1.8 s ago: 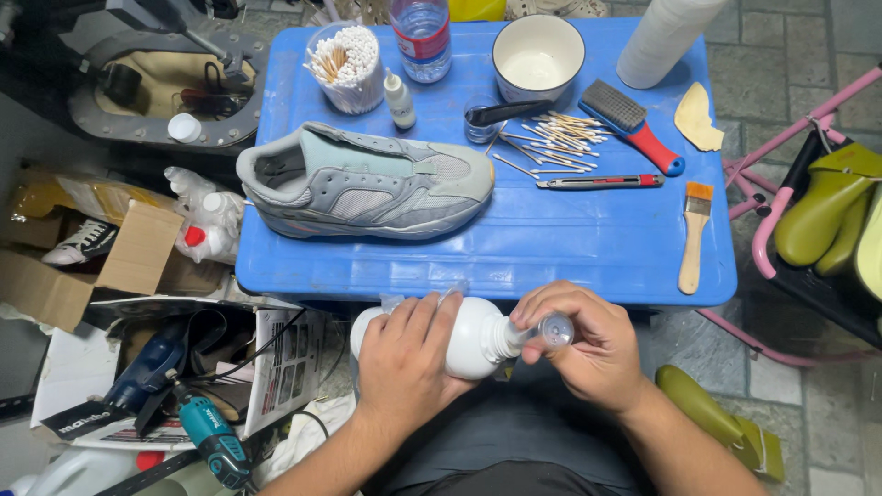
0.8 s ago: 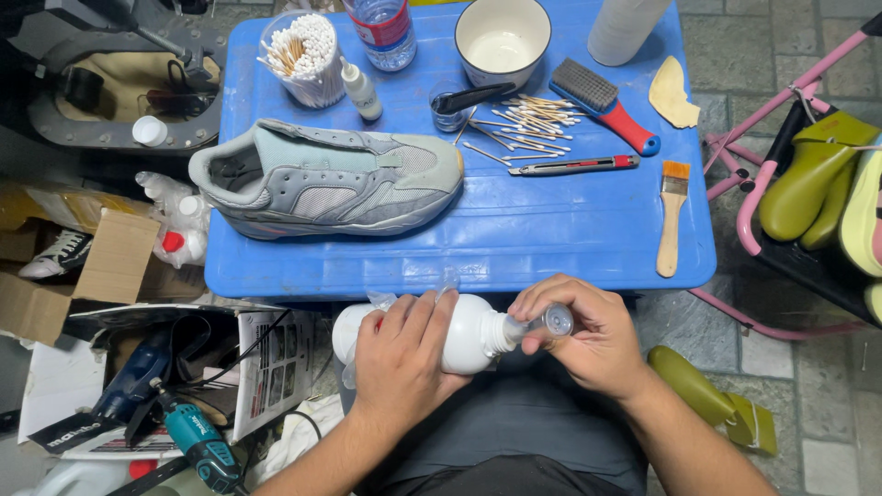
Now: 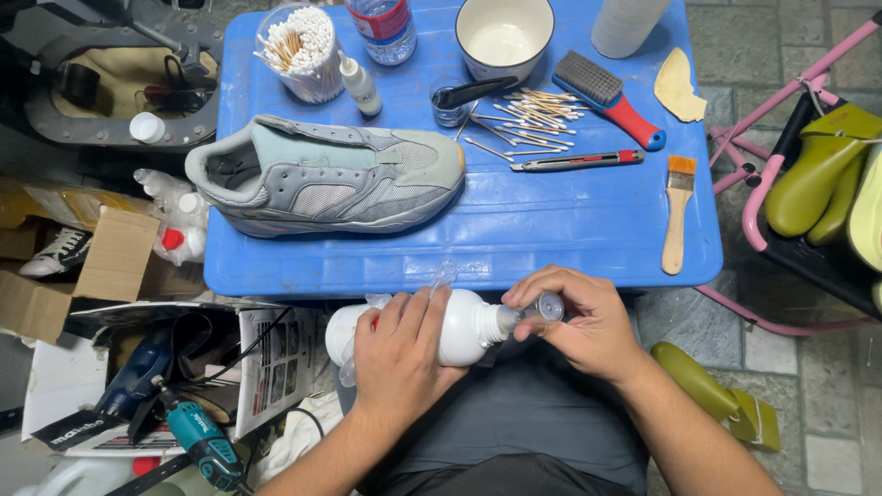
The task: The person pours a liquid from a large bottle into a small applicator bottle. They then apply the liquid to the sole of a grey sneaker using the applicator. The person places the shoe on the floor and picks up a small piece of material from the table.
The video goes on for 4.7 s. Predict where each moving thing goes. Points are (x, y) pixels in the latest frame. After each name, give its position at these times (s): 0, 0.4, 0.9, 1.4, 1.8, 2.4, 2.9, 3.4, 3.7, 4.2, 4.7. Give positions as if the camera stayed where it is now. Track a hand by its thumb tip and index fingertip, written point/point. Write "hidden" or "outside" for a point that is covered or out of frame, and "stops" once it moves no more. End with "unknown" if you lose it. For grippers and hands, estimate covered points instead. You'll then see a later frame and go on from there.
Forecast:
crumpled clear plastic film: (376, 302) (376, 302) (358, 345) stops
right hand: (517, 327)/(522, 305) (517, 335)/(517, 296) (526, 343)/(517, 317) (533, 340)/(522, 318) (532, 340)/(522, 317) (534, 339)/(527, 318) (547, 341)/(514, 327) (546, 334)/(515, 322) (544, 338)/(516, 320) (542, 339)/(518, 319) (543, 343)/(532, 311)

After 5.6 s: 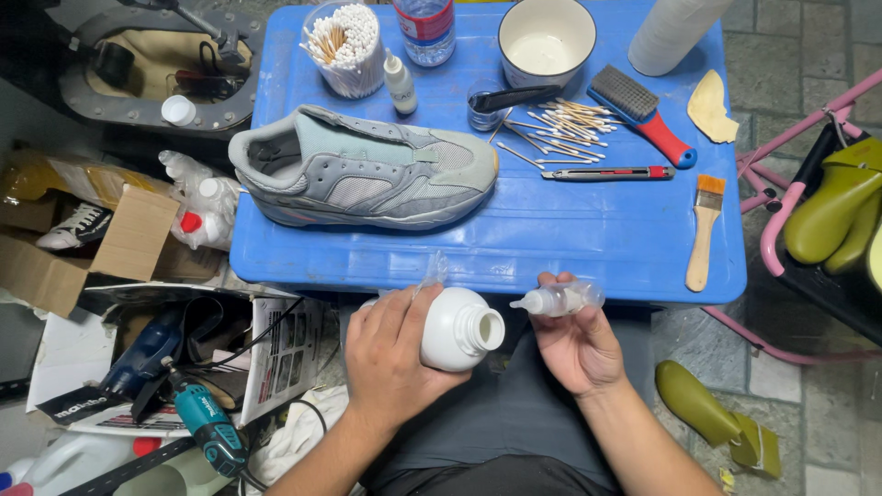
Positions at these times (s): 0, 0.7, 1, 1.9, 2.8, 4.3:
large white plastic bottle: (436, 328) (436, 326) (428, 327) (412, 334) (418, 336) (417, 339)
small clear applicator bottle: (562, 298) (578, 286) (574, 287) (543, 302) (545, 314) (546, 319)
red bottle cap: hidden hidden hidden (366, 326) (388, 323) (397, 327)
crumpled clear plastic film: (433, 277) (438, 277) (428, 274) (372, 308) (361, 358) (367, 355)
left hand: (469, 362)/(435, 289) (466, 364)/(434, 285) (462, 364)/(432, 279) (459, 367)/(431, 287) (471, 365)/(449, 288) (472, 367)/(454, 293)
right hand: (591, 309)/(565, 278) (621, 281)/(591, 272) (618, 277)/(596, 271) (541, 306)/(544, 294) (528, 318)/(534, 307) (533, 324)/(536, 308)

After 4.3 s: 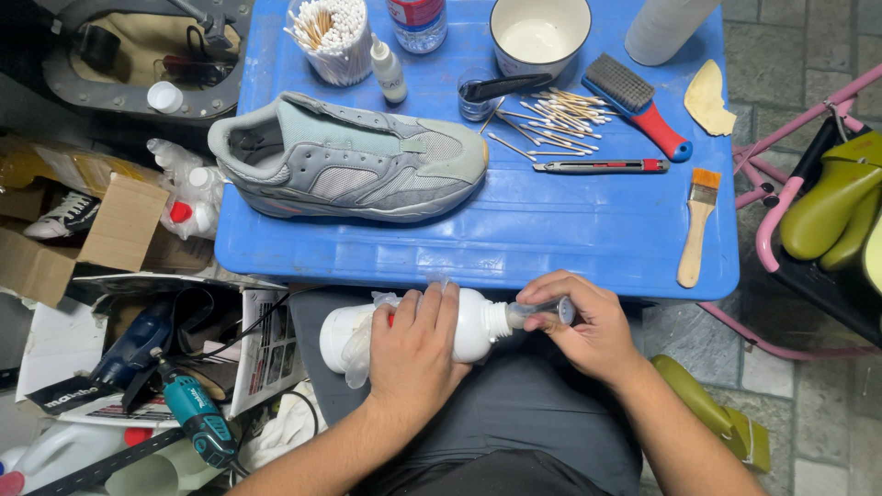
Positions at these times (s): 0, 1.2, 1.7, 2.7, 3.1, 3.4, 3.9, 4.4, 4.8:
right hand: (528, 318)/(533, 302) (535, 330)/(511, 319) stops

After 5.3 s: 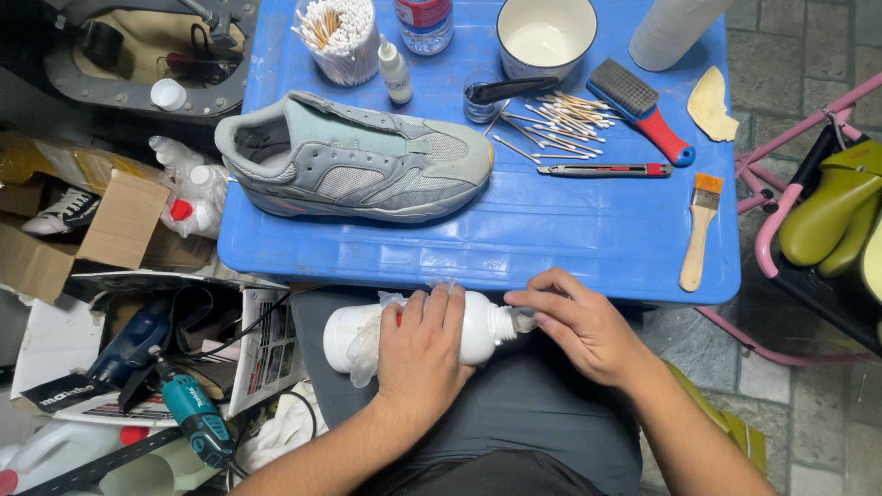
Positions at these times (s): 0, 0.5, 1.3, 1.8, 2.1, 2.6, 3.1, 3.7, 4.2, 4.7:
small clear applicator bottle: (533, 318) (531, 318) (531, 320) (528, 317) (524, 318) (529, 316) (529, 318) (531, 319) (539, 318) (543, 336)
crumpled clear plastic film: (365, 344) (365, 344) (365, 344) (363, 344) (362, 345) (363, 343) (364, 343) (364, 344) (346, 352) (343, 370)
right hand: (540, 319)/(509, 299) (534, 314)/(522, 308) (534, 316)/(524, 313) (533, 314)/(522, 311) (530, 308)/(530, 306) (527, 319)/(532, 307) (525, 315)/(523, 312) (525, 319)/(520, 310) (542, 325)/(526, 303) (547, 343)/(533, 319)

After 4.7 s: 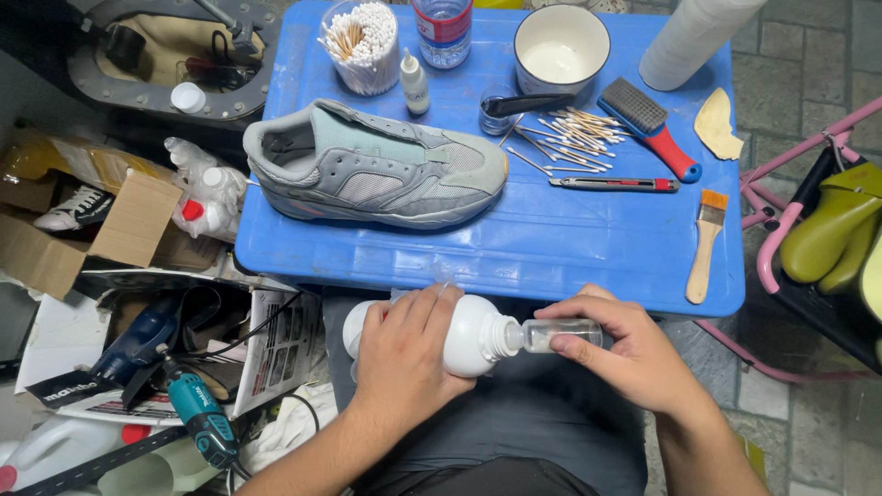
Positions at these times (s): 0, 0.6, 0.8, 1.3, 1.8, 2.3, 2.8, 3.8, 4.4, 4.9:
large white plastic bottle: (433, 333) (435, 329) (437, 327) (412, 337) (486, 344) (518, 338) (495, 350) (498, 352) (505, 365) (497, 368)
small clear applicator bottle: (558, 335) (556, 331) (548, 313) (596, 220) stops
crumpled clear plastic film: (357, 366) (432, 269) (424, 267) (445, 288) (463, 305) (477, 319) (493, 308) (516, 320) (566, 345) (567, 374)
left hand: (470, 371)/(455, 287) (464, 367)/(446, 287) (459, 367)/(438, 288) (438, 375)/(402, 289) (507, 400)/(480, 295) (460, 307)/(471, 298) (457, 310)/(494, 278) (510, 291)/(524, 266) (537, 369)/(529, 348) (529, 368)/(525, 342)
right hand: (558, 345)/(543, 322) (565, 343)/(546, 314) (551, 335)/(544, 285) (582, 245)/(601, 189) (474, 394)/(500, 298) (497, 382)/(536, 302) (481, 390)/(510, 314) (476, 378)/(504, 313) (492, 391)/(500, 335) (484, 407)/(476, 339)

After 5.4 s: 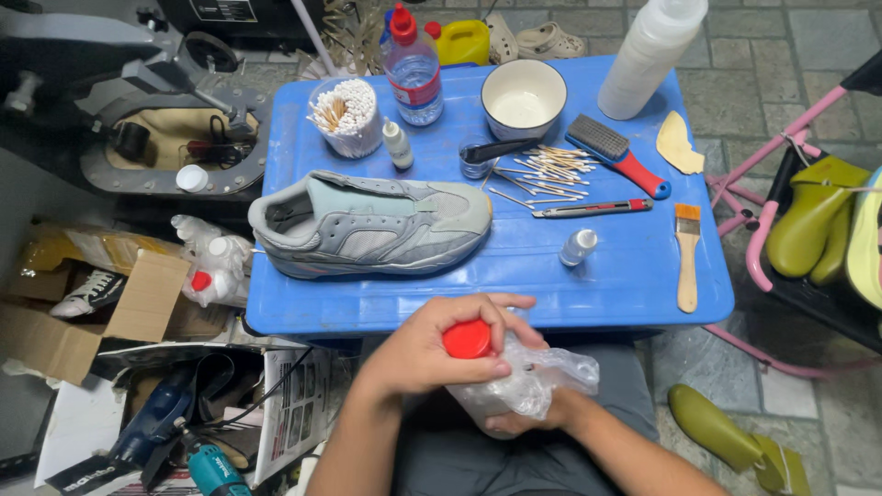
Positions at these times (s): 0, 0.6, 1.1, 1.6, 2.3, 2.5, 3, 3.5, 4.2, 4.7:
large white plastic bottle: (493, 384) (367, 386) (278, 405) (325, 414) (336, 409) stops
small clear applicator bottle: (577, 248) (577, 248) (577, 248) (577, 248) (577, 248) (571, 254) (583, 250) (587, 249) (534, 277) (531, 277)
red bottle cap: (467, 340) (298, 373) (263, 408) (317, 414) (330, 414) stops
crumpled clear plastic film: (535, 382) (397, 377) (292, 380) (343, 400) stops
grey sneaker: (369, 229) (369, 229) (369, 229) (369, 229) (369, 229) (369, 229) (371, 233) (351, 235) (377, 272) (374, 276)
left hand: (511, 369)/(500, 341) (345, 455)/(324, 311) (303, 403)/(249, 383) (345, 411)/(304, 400) (351, 426)/(320, 404) (325, 350)/(317, 337) (334, 156)/(288, 184) (300, 243)/(258, 225) (302, 253)/(259, 266) (297, 198)/(281, 192)
right hand: (488, 425)/(475, 360) (381, 401)/(370, 341) (327, 407)/(298, 357) (386, 407)/(364, 369) (555, 273)/(584, 217) (558, 267)/(565, 232) (568, 263)/(576, 230) (571, 268)/(573, 230) (529, 295)/(518, 260) (524, 298)/(527, 257)

